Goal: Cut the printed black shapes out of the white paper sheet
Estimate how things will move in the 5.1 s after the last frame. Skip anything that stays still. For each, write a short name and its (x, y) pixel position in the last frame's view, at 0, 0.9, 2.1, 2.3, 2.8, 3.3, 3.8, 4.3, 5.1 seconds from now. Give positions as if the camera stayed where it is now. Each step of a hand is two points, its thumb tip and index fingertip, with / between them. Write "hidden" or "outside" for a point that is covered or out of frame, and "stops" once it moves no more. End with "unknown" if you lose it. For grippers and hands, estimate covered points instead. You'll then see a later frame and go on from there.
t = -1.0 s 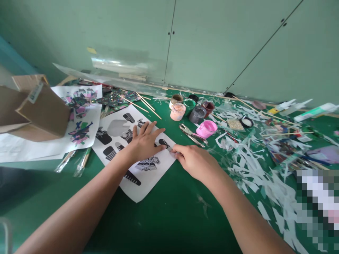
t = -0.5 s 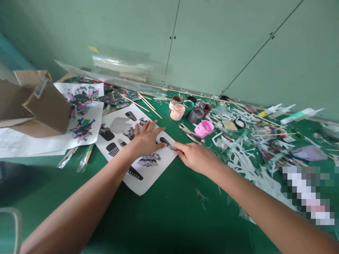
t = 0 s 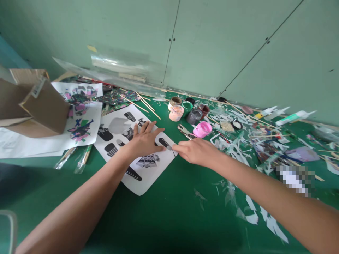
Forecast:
white paper sheet with black printed shapes: (134, 149) (135, 148) (147, 156) (148, 177) (152, 219) (166, 222) stops
small craft knife: (173, 148) (179, 152) (187, 192) (196, 198) (186, 163) (154, 158) (150, 161) stops
right hand: (182, 149)/(174, 151) (179, 155)/(175, 150) (185, 195)/(180, 181) (201, 203)/(186, 191) (188, 166)/(183, 163) (159, 161)/(153, 159) (156, 162)/(149, 160) (155, 162)/(150, 161) (159, 166)/(149, 159)

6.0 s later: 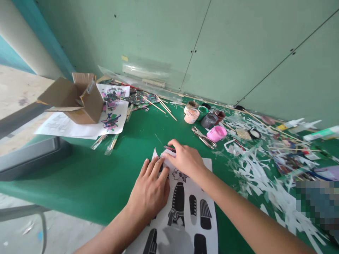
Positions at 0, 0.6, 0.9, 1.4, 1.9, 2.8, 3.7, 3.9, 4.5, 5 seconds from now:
white paper sheet with black printed shapes: (177, 209) (177, 209) (177, 209) (177, 210) (176, 210) (208, 200) stops
small craft knife: (171, 149) (170, 148) (170, 145) (170, 146) (170, 147) (166, 168) (163, 169) (164, 170) (166, 171) (170, 173)
left hand: (165, 178)/(168, 171) (165, 177)/(166, 165) (163, 177)/(167, 165) (164, 177)/(168, 165) (164, 178)/(170, 163) (163, 186)/(166, 176) (162, 185)/(165, 176) (162, 185)/(165, 173) stops
right hand: (165, 153)/(169, 147) (167, 150)/(169, 147) (163, 152)/(169, 145) (166, 150)/(168, 145) (169, 150)/(170, 146) (174, 174)/(165, 164) (174, 178)/(164, 164) (174, 180)/(164, 165) (177, 183)/(166, 166) (179, 186)/(169, 169)

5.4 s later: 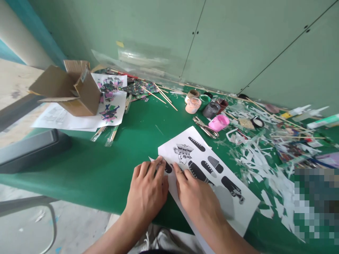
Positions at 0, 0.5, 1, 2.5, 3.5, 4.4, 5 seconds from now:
white paper sheet with black printed shapes: (207, 188) (206, 189) (204, 184) (206, 176) (204, 177) (204, 167) (185, 145)
small craft knife: (174, 166) (176, 167) (177, 169) (192, 197) (206, 168) (192, 159) (174, 137)
left hand: (162, 175)/(165, 163) (161, 174)/(166, 163) (165, 175)/(169, 165) (169, 177)/(172, 173) (177, 184)/(176, 182) (169, 182)/(168, 184) (171, 189)/(173, 189)
right hand: (185, 181)/(173, 164) (185, 187)/(176, 168) (186, 185)/(178, 169) (204, 219)/(191, 194) (206, 180)/(202, 165) (194, 165)/(194, 156) (174, 141)/(175, 133)

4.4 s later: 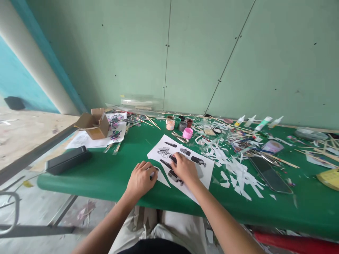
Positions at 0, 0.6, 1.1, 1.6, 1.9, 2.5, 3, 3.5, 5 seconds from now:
white paper sheet with black printed shapes: (181, 162) (168, 150) (168, 146) stops
small craft knife: (172, 157) (160, 145) (162, 160) (162, 169) (162, 168) (162, 168) (164, 172) (166, 173) (174, 179)
left hand: (155, 170)/(156, 173) (157, 173)/(159, 175) (159, 185)/(162, 178) (159, 181)/(162, 176) (159, 181)/(162, 176) (159, 181)/(162, 176) (159, 180)/(161, 171) (159, 180)/(161, 170) (160, 181)/(163, 173)
right hand: (173, 160)/(174, 156) (159, 148)/(161, 143) (166, 161)/(161, 159) (167, 171)/(162, 167) (166, 170)/(162, 167) (166, 171)/(162, 167) (174, 181)/(163, 170) (177, 180)/(165, 171) (185, 186)/(176, 177)

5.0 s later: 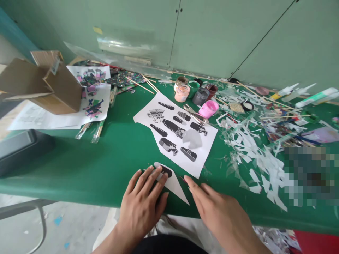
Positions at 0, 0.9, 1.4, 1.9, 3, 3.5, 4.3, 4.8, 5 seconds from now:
small craft knife: (183, 179) (171, 170) (170, 170) (171, 170) (166, 178) (166, 181) (178, 175) (166, 178) (165, 177)
pointed paper piece with one black shape: (169, 179) (156, 176) (156, 175) (156, 175) (153, 176) (153, 175) (156, 174) (157, 179) (157, 179)
left hand: (165, 189)/(169, 176) (140, 175)/(160, 173) (141, 175)/(160, 173) (142, 175)/(161, 171) (146, 173)/(157, 169) (145, 173)/(157, 169) (145, 175)/(156, 173) (145, 174)/(153, 172) (146, 174)/(153, 173)
right hand: (200, 192)/(185, 177) (179, 176)/(170, 169) (178, 176)/(170, 169) (190, 179)/(171, 168) (169, 179)/(165, 168) (169, 182)/(163, 172) (180, 176)/(175, 169) (173, 179)/(164, 170) (173, 178)/(161, 166)

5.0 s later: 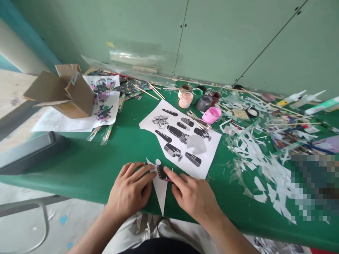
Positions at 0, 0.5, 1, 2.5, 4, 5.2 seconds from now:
small craft knife: (168, 180) (167, 181) (170, 179) (167, 182) (183, 155) (166, 168)
pointed paper piece with one black shape: (160, 181) (161, 181) (163, 182) (162, 182) (163, 174) (161, 174)
right hand: (176, 181)/(165, 169) (176, 183)/(163, 171) (180, 186)/(171, 178) (176, 188)/(168, 181) (184, 161)/(174, 152) (172, 170)/(165, 164)

